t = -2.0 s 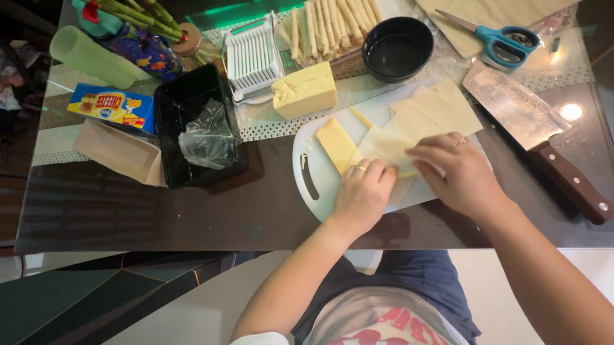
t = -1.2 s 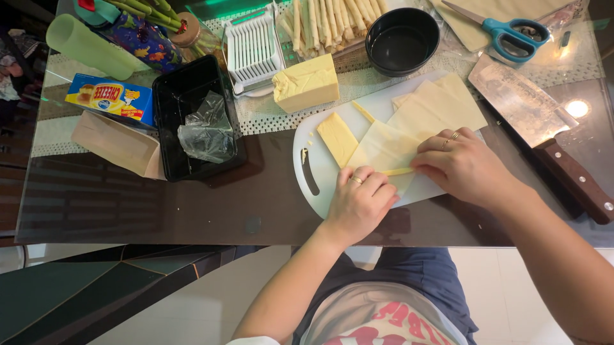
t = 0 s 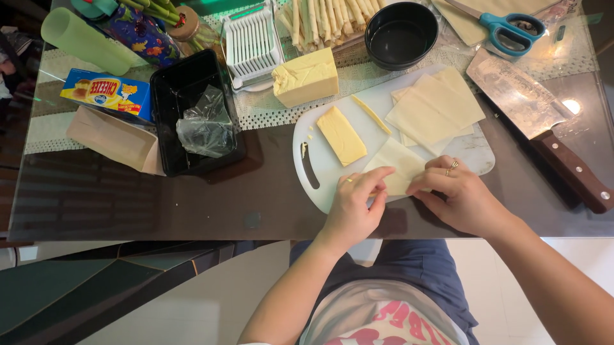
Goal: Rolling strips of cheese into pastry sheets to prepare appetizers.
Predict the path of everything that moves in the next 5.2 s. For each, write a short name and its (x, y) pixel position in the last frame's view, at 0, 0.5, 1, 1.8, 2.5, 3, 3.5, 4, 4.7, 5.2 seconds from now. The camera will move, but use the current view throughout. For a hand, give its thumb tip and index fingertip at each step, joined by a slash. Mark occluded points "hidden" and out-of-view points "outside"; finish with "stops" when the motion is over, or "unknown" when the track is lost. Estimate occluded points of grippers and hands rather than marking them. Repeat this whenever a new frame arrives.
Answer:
left hand: (383, 194)/(392, 171) (384, 185)/(388, 181) (378, 182)/(385, 173) (382, 178)/(392, 174) (403, 192)/(408, 173) (394, 193)/(403, 182) (362, 194)/(364, 184) (357, 184)/(352, 180) (371, 188)/(369, 177) (372, 197)/(376, 185)
right hand: (417, 197)/(411, 190) (415, 181)/(413, 167) (414, 184)/(408, 178) (413, 175)/(409, 169) (426, 180)/(425, 171) (421, 188)/(418, 178) (412, 201)/(388, 183) (407, 202)/(382, 183) (405, 204)/(383, 186) (426, 199)/(411, 183)

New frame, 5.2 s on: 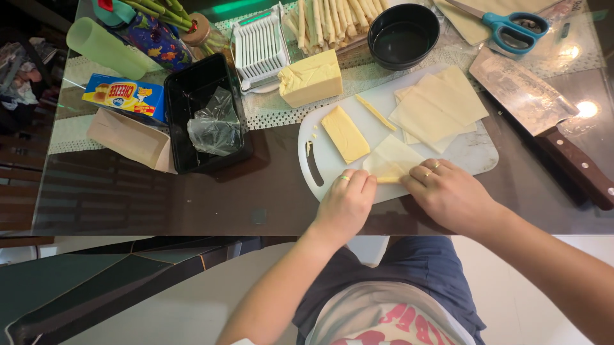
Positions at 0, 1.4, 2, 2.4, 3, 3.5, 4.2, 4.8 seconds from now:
left hand: (368, 191)/(372, 178) (396, 210)/(411, 179) (389, 203)/(395, 181) (359, 195)/(372, 181) (355, 184)/(364, 179) (372, 195)/(375, 174) (364, 183)/(370, 179) (366, 195)/(368, 172)
right hand: (421, 193)/(406, 177) (435, 189)/(432, 182) (431, 193)/(414, 178) (428, 200)/(412, 179) (421, 184)/(412, 179) (419, 189)/(403, 175) (422, 176)/(416, 171) (401, 179)/(393, 165)

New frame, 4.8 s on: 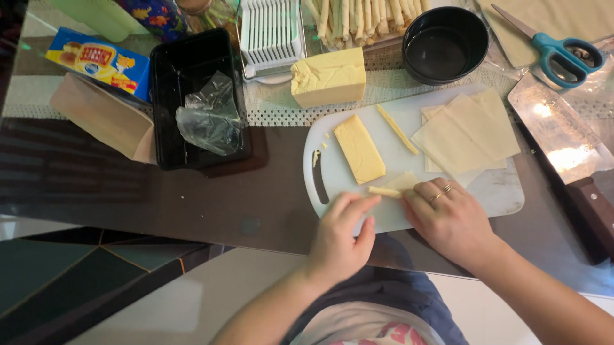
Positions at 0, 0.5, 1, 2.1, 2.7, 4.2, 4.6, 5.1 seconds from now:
thin square pastry sheet: (394, 189) (393, 144) (369, 86) (395, 37) (379, 60) (371, 110) (369, 110) (365, 109)
left hand: (372, 223)/(377, 197) (397, 171)/(406, 145) (360, 75)/(369, 75) (399, 56)/(407, 55) (371, 40)/(380, 35) (369, 103)/(363, 92) (376, 104)/(370, 89) (378, 104)/(375, 90)
right hand: (411, 207)/(405, 192) (406, 164)/(412, 156) (409, 89)/(429, 88) (384, 100)/(416, 9) (403, 90)/(424, 84) (384, 127)/(395, 120) (384, 129)/(393, 124) (381, 132)/(377, 142)

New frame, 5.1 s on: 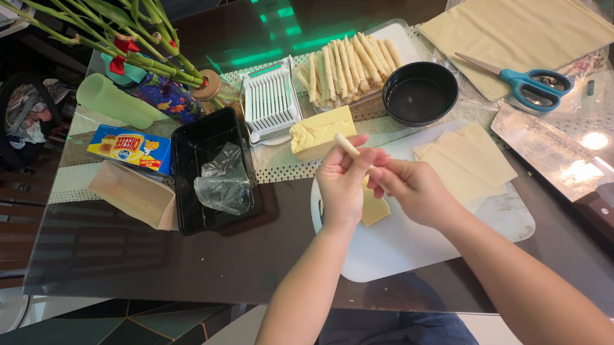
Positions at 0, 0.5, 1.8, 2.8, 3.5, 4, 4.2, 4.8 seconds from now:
thin square pastry sheet: (467, 165) (467, 165) (438, 179) (369, 286) (445, 260) (443, 236) (438, 232) (442, 229)
thin cheese strip: (392, 183) (392, 183) (392, 183) (392, 183) (459, 137) (426, 233) (432, 233) (439, 234)
left hand: (369, 152)/(365, 140) (374, 161)/(379, 148) (387, 172)/(384, 156) (368, 249)/(380, 222) (426, 230)/(444, 212) (406, 230)/(414, 213) (420, 246)/(420, 229) (426, 260)/(430, 241)
right hand: (377, 175)/(376, 183) (393, 164)/(376, 186) (447, 176)/(460, 144) (403, 183)/(408, 171) (472, 146)/(476, 138) (445, 232)/(442, 224) (454, 236)/(449, 223) (470, 244)/(455, 230)

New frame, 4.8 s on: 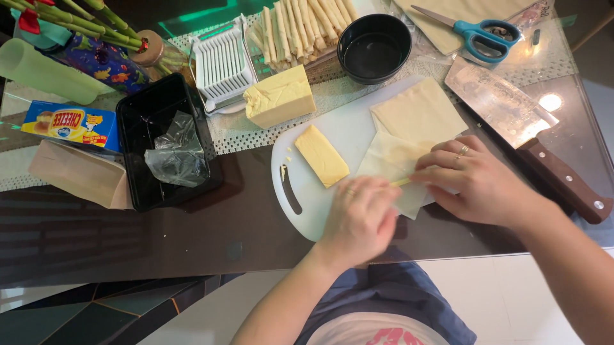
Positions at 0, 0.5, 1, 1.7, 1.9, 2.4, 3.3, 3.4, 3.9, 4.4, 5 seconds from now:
thin square pastry sheet: (397, 171) (394, 170) (395, 169) (392, 168) (392, 166) (396, 169) (395, 166) (394, 168) (393, 173) (397, 184) (400, 183)
thin cheese strip: (401, 182) (402, 190) (401, 190) (399, 191) (397, 189) (423, 182) (418, 180) (417, 182) (393, 191) (399, 201) (400, 201)
left hand: (390, 210)/(393, 190) (401, 209)/(396, 198) (377, 192)/(385, 177) (373, 202)/(383, 189) (372, 198)/(381, 187) (401, 208)/(404, 181) (407, 210)/(424, 176) (407, 212)/(422, 180) (362, 202)/(362, 192) (367, 206)/(364, 202) (368, 202)/(366, 186)
right hand: (432, 191)/(418, 178) (424, 211)/(413, 189) (427, 191)/(420, 186) (415, 189)/(417, 180) (412, 184)/(419, 176) (442, 174)/(447, 163) (435, 177)/(428, 166) (432, 179)/(425, 172) (441, 204)/(423, 186) (448, 226)/(422, 195) (446, 227)/(421, 199)

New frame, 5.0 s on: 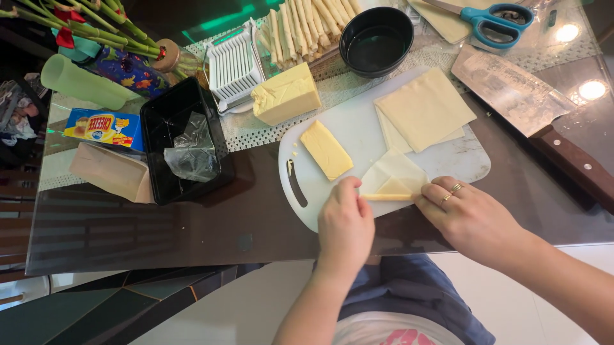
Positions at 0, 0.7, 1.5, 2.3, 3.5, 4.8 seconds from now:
thin square pastry sheet: (392, 179) (389, 181) (386, 184) (385, 184) (380, 180) (322, 90)
left hand: (361, 198)/(358, 183) (363, 212)/(366, 196) (351, 205)/(367, 196) (366, 218)/(371, 199) (357, 210)/(362, 190) (318, 85)/(327, 83)
right hand: (440, 222)/(414, 195) (434, 217)/(411, 193) (419, 196)/(410, 187) (427, 220)/(406, 194) (406, 217)/(386, 187) (357, 84)/(373, 83)

